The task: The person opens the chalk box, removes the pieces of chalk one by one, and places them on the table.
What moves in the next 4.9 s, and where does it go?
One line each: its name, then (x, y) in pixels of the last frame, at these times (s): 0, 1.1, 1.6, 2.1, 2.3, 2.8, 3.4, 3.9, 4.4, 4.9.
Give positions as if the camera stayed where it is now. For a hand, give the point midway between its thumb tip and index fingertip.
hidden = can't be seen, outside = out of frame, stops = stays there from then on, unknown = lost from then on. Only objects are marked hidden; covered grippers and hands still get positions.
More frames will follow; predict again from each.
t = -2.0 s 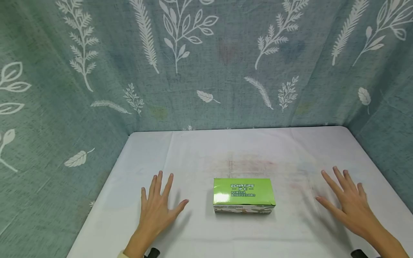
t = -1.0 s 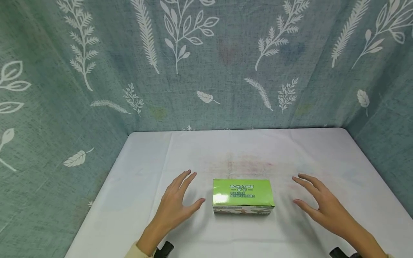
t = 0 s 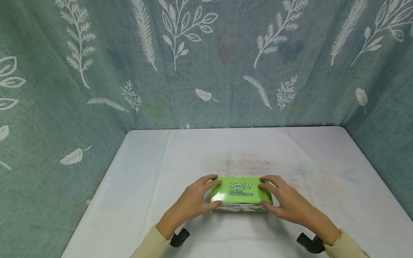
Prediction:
left hand: (214, 192) (214, 198) (214, 198) (215, 198) (215, 196) (211, 191) (210, 187) (219, 185) (215, 181) (209, 190)
right hand: (251, 194) (252, 193) (251, 194) (248, 195) (248, 193) (251, 190) (265, 186) (244, 184) (245, 181) (262, 177)

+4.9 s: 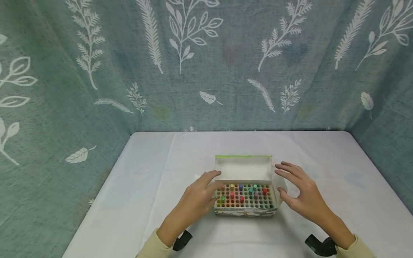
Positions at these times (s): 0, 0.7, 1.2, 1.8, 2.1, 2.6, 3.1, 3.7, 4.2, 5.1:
red chalk stick: (265, 192) (265, 192) (265, 192) (265, 191) (265, 191) (265, 190) (268, 186) (275, 173) (282, 167) (287, 166)
left hand: (212, 190) (222, 190) stops
right hand: (266, 178) (261, 188) (256, 189) (254, 190) (254, 191) (254, 187) (261, 180) (276, 171) (283, 167) (288, 164)

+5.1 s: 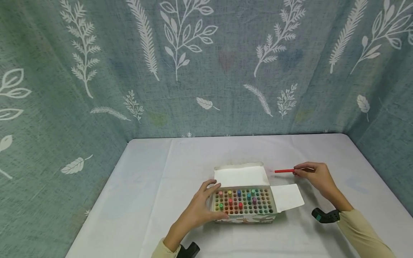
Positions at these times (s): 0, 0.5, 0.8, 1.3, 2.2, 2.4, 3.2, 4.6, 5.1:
right hand: (286, 169) (287, 170) (286, 171) (284, 169) (260, 182) (255, 188) (245, 194) (243, 193) (246, 188)

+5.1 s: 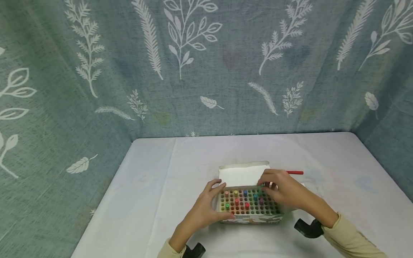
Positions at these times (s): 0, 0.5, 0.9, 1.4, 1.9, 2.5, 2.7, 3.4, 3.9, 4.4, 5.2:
green chalk stick: (261, 189) (268, 184) (276, 179) (283, 172) (291, 175) (295, 176) (295, 176) (293, 178) stops
right hand: (251, 188) (264, 180) (275, 173) (285, 170) (293, 171) (298, 174) (297, 174) (295, 176) (294, 178) (295, 176) (292, 175)

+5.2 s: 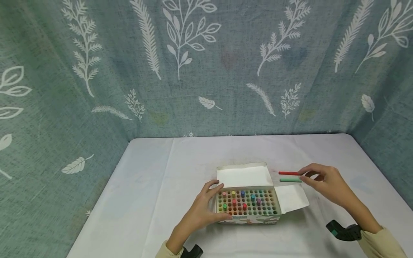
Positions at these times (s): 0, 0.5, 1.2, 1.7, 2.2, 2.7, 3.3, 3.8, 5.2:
purple chalk stick: (259, 202) (259, 202) (259, 202) (259, 202) (259, 202) (259, 202) (259, 201) (260, 198) (276, 182)
right hand: (290, 176) (279, 184) (259, 196) (249, 202) (247, 206) (248, 205) (248, 204) (249, 200) (276, 177)

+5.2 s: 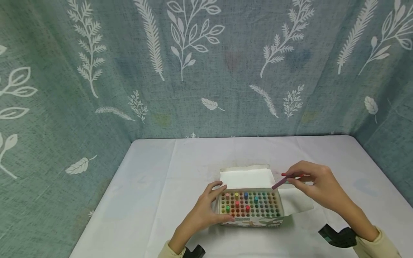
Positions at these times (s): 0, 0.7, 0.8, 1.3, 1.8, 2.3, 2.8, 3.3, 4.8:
purple chalk stick: (280, 183) (291, 180) (293, 180) (296, 180) (297, 183) (297, 183) (296, 186) stops
right hand: (279, 179) (292, 176) (293, 175) (295, 175) (296, 178) (297, 179) (295, 183) (296, 187) (294, 179)

